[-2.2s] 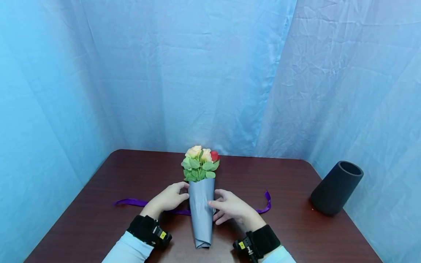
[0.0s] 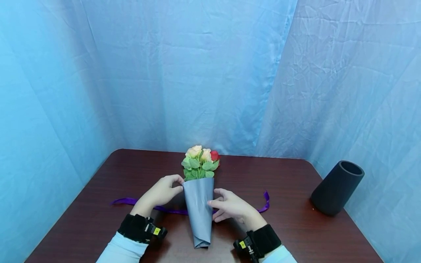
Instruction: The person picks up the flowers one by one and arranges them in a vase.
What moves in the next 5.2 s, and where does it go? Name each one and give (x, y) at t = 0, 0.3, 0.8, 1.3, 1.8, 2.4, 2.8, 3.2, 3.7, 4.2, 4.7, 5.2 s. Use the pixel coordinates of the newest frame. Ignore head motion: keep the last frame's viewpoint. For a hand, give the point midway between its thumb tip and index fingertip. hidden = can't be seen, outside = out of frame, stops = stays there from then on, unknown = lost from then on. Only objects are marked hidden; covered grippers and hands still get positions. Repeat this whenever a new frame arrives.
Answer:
grey-blue and pale green wrapping paper: (200, 210) (198, 210) (193, 209) (191, 209) (190, 209) (192, 209) (195, 209) (198, 212) (202, 216) (204, 218) stops
left hand: (185, 186) (183, 185) (174, 190) (165, 194) (161, 194) (166, 187) (174, 186) (183, 188) (194, 193) (201, 199) (205, 198) (207, 198)
right hand: (213, 195) (213, 195) (213, 195) (213, 195) (213, 195) (222, 184) (227, 176) (223, 177) (217, 184) (212, 190) (211, 193) (218, 193)

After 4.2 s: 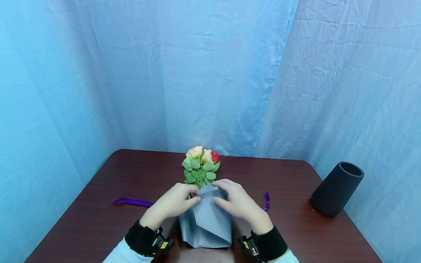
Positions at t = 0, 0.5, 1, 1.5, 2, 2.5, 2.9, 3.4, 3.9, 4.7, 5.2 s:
grey-blue and pale green wrapping paper: (205, 218) (206, 218) (207, 218) (209, 218) (213, 217) (218, 219) stops
left hand: (202, 199) (205, 199) (208, 198) (207, 200) (210, 206) (212, 211) (214, 217) (214, 222) (213, 215) (195, 178) (186, 171)
right hand: (213, 190) (212, 193) (218, 193) (233, 196) (253, 200) (268, 208) (271, 213) (276, 219) (275, 203) (252, 178) (235, 178)

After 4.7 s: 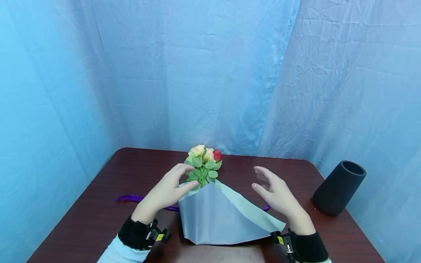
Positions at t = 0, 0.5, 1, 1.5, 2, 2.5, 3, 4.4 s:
grey-blue and pale green wrapping paper: (219, 218) (219, 218) (219, 218) (219, 218) (219, 218) (220, 218) (219, 218) (210, 218)
left hand: (198, 176) (189, 169) (184, 176) (179, 188) (180, 192) (184, 195) (185, 194) (171, 196)
right hand: (254, 176) (237, 176) (221, 184) (209, 188) (201, 197) (197, 201) stops

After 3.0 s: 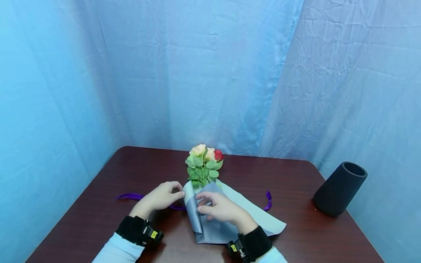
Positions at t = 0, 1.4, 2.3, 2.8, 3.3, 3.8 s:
grey-blue and pale green wrapping paper: (220, 218) (211, 217) (207, 216) stops
left hand: (185, 193) (172, 195) (159, 208) (155, 213) (157, 210) (169, 188)
right hand: (197, 202) (198, 202) (186, 221) (186, 221) (189, 218) (203, 191)

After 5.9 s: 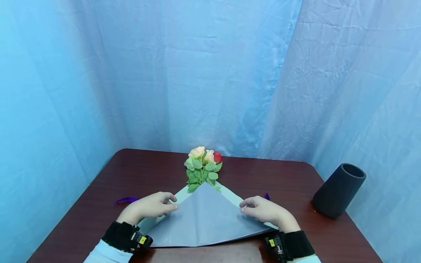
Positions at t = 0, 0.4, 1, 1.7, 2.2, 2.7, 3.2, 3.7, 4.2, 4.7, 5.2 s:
grey-blue and pale green wrapping paper: (206, 220) (206, 220) (206, 219) (206, 219) (207, 220) (207, 221) (207, 224) (207, 233) stops
left hand: (179, 205) (178, 207) (179, 210) (175, 207) (178, 207) (175, 212) (177, 223) (175, 234) (175, 236) stops
right hand: (241, 209) (241, 210) (240, 211) (244, 209) (249, 212) (250, 216) (246, 222) (241, 230) (239, 235) (240, 240) (240, 240)

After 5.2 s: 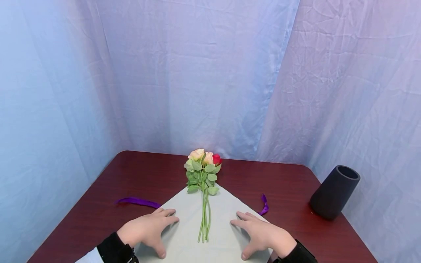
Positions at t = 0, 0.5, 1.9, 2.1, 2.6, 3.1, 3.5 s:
grey-blue and pale green wrapping paper: (205, 232) (204, 232) (206, 217) stops
left hand: (173, 237) (174, 234) (178, 209) (178, 209) (181, 207) (191, 188) (196, 180)
right hand: (238, 239) (237, 237) (233, 211) (233, 210) (234, 205) (248, 180) (270, 169)

